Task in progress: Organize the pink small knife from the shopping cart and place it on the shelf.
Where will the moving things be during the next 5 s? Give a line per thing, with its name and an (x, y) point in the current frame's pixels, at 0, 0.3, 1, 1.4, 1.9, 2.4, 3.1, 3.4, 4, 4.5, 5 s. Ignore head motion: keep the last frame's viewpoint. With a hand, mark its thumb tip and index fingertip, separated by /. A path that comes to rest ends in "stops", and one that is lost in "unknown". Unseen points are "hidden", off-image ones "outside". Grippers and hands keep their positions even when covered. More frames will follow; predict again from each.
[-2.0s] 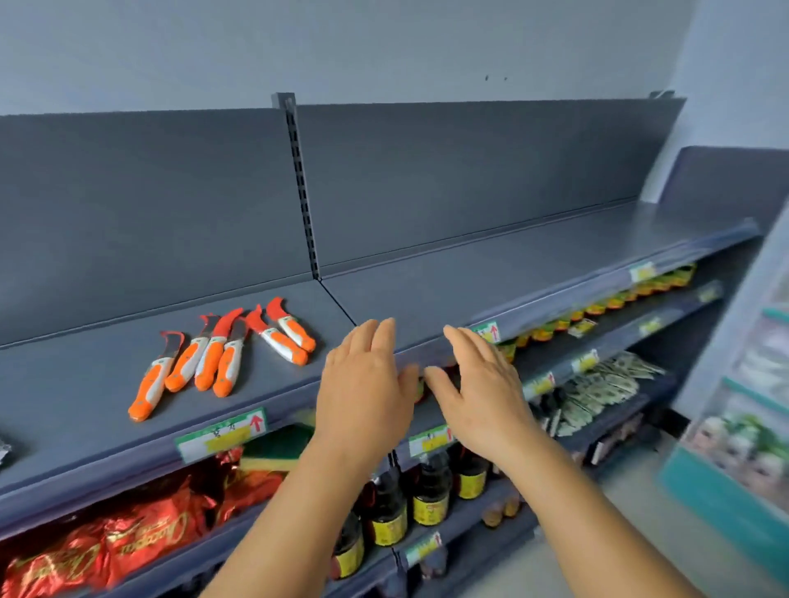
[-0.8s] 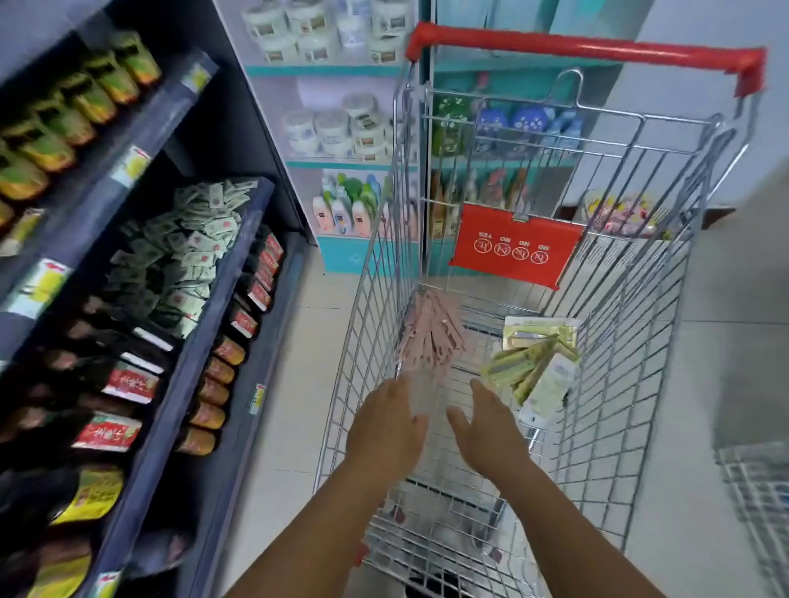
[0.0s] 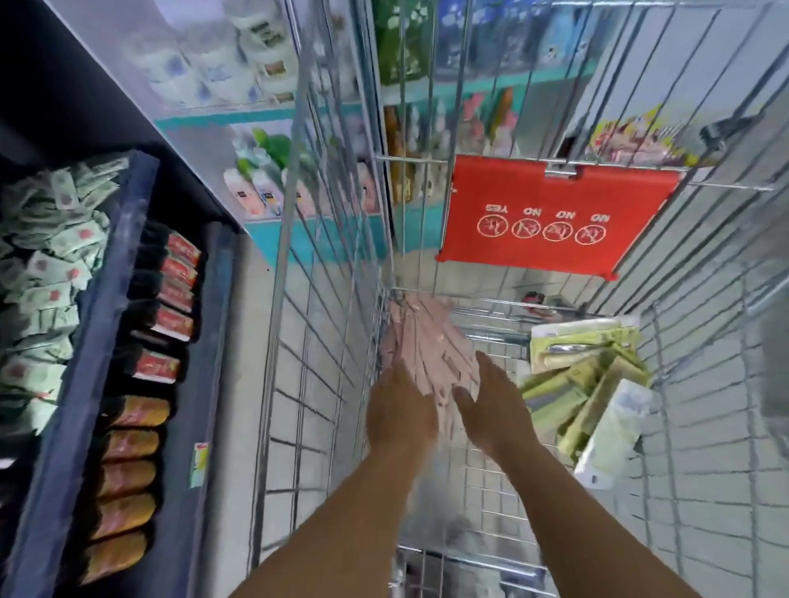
bunch of small pink knives: hidden hidden (450, 342) (464, 355) (495, 331) hidden hidden hidden hidden hidden hidden
left hand: (424, 386)/(391, 349) (431, 373)/(394, 352) (417, 396)/(394, 388) (401, 415)/(394, 407) (390, 412)/(402, 404) unknown
right hand: (456, 383)/(476, 349) (455, 362)/(461, 333) (479, 380)/(477, 366) (494, 406)/(494, 398) (503, 421)/(510, 431) unknown

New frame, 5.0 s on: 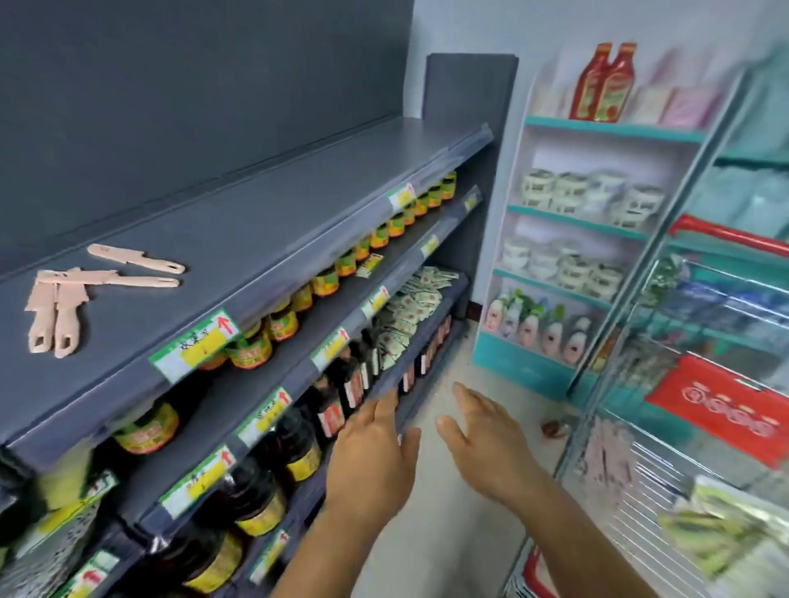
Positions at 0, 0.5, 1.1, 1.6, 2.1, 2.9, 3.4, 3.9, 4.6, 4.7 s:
bunch of small pink knives: hidden hidden hidden hidden (597, 443) (616, 455) (616, 453) (658, 398) (418, 251) (347, 236)
bunch of small pink knives: hidden hidden hidden hidden (632, 455) (638, 472) (640, 474) (684, 427) (480, 264) (414, 248)
left hand: (417, 418)/(390, 378) (620, 477)/(596, 435) (644, 460)/(622, 432) (605, 473)/(592, 454) (600, 463)/(585, 439) (623, 462)/(605, 459) (622, 464)/(605, 460) (657, 414)/(645, 412) (408, 294)/(406, 297) (345, 282)/(343, 289)
right hand: (439, 408)/(454, 375) (633, 483)/(643, 467) (680, 479)/(687, 467) (633, 478)/(636, 464) (613, 473)/(624, 461) (644, 495)/(639, 482) (649, 508)/(649, 504) (689, 458)/(684, 451) (495, 315)/(491, 283) (440, 302)/(432, 265)

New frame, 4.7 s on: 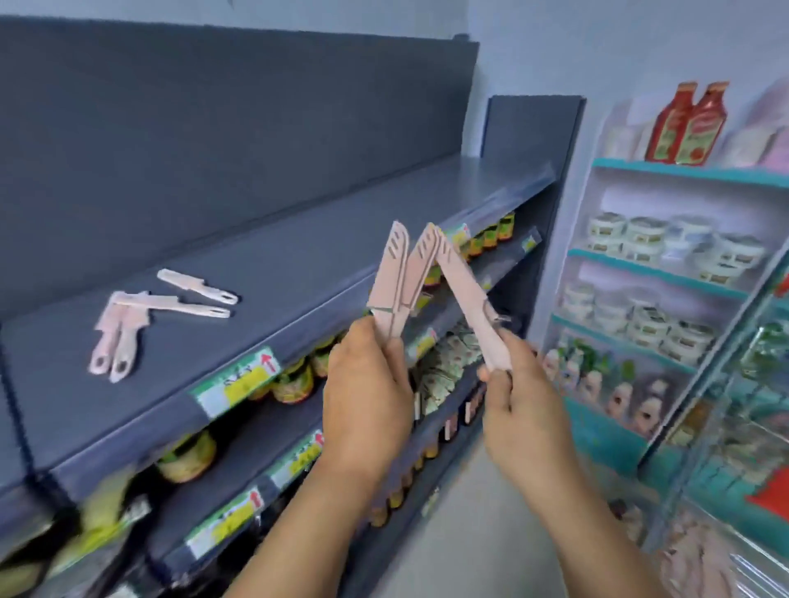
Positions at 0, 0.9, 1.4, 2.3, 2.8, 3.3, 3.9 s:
bunch of small pink knives: (398, 286) (130, 285) (124, 292) (145, 329) hidden hidden hidden
bunch of small pink knives: (471, 302) (200, 258) (181, 276) (199, 297) hidden hidden hidden
left hand: (391, 333)/(389, 341) (157, 316)/(145, 282) (169, 305)/(147, 295) (485, 513)/(461, 452) outside/(699, 583) outside/(749, 560) (702, 570)/(691, 536)
right hand: (496, 364)/(489, 320) (240, 295)/(225, 255) (204, 288)/(212, 271) (513, 506)/(534, 468) outside outside outside/(751, 585)

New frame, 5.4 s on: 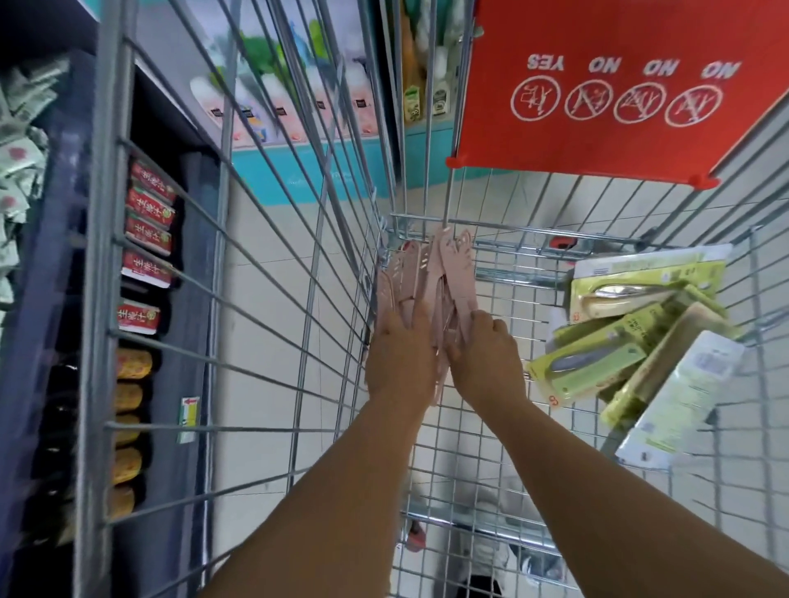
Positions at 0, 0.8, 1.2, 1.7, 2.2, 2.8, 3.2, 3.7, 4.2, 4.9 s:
bunch of small pink knives: (413, 296) (427, 286) (436, 297) (422, 333) hidden hidden hidden hidden hidden hidden
bunch of small pink knives: (460, 284) (480, 297) (487, 323) (515, 351) hidden hidden hidden hidden hidden hidden
left hand: (424, 341)/(421, 288) (434, 306)/(417, 292) (437, 332)/(420, 319) (436, 434)/(420, 356) unknown
right hand: (456, 328)/(473, 319) (505, 355)/(501, 343) (506, 370)/(501, 368) (542, 418)/(526, 378) unknown

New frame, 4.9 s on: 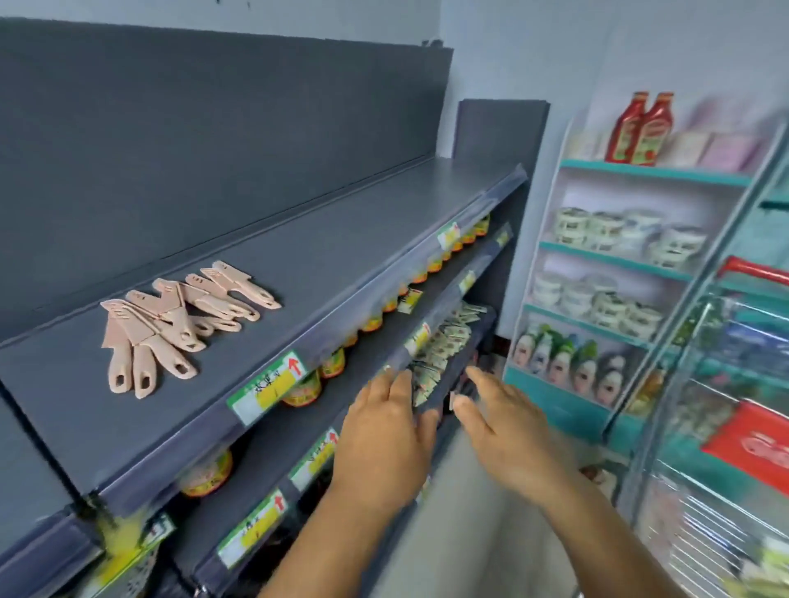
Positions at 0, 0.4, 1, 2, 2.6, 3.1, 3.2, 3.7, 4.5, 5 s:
bunch of small pink knives: hidden hidden hidden hidden (653, 517) (655, 518) (654, 519) (657, 524) (747, 431) (603, 274)
bunch of small pink knives: hidden hidden hidden hidden (681, 537) (683, 537) (683, 539) (691, 550) (775, 479) (620, 316)
left hand: (435, 398)/(413, 361) (606, 517)/(580, 463) (755, 557)/(726, 523) (659, 542)/(649, 515) (641, 550)/(627, 529) (636, 546)/(626, 530) (635, 547)/(627, 532) (639, 553)/(628, 538) (721, 467)/(731, 467) (554, 325)/(567, 337)
right hand: (454, 387)/(464, 360) (637, 521)/(644, 501) (779, 571)/(785, 564) (673, 541)/(672, 525) (686, 559)/(690, 562) (695, 573)/(707, 569) (690, 573)/(706, 572) (710, 581)/(709, 587) outside/(784, 512) (639, 347)/(623, 355)

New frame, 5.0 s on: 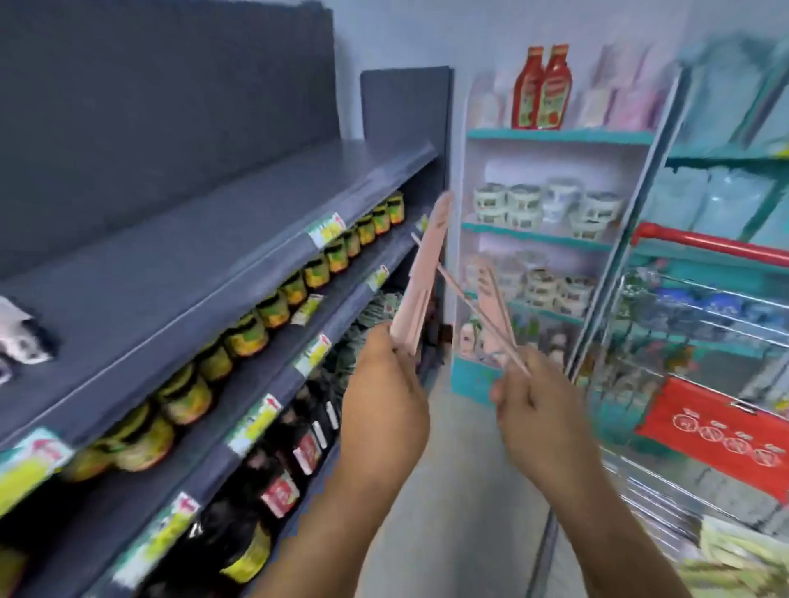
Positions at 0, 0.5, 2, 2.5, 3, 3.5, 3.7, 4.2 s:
bunch of small pink knives: (420, 277) outside outside hidden hidden hidden hidden hidden
bunch of small pink knives: (491, 317) (132, 243) (60, 311) (60, 311) hidden hidden hidden hidden
left hand: (400, 343)/(409, 361) outside (54, 370)/(29, 307) (404, 563)/(386, 483) outside/(627, 545) (633, 536)/(610, 500) (608, 534)/(590, 499) (588, 516)/(578, 499)
right hand: (504, 360)/(490, 370) (141, 281)/(135, 281) (138, 355)/(178, 301) (458, 562)/(483, 515) outside (682, 569)/(693, 545) (644, 563)/(658, 543) (639, 576)/(638, 559)

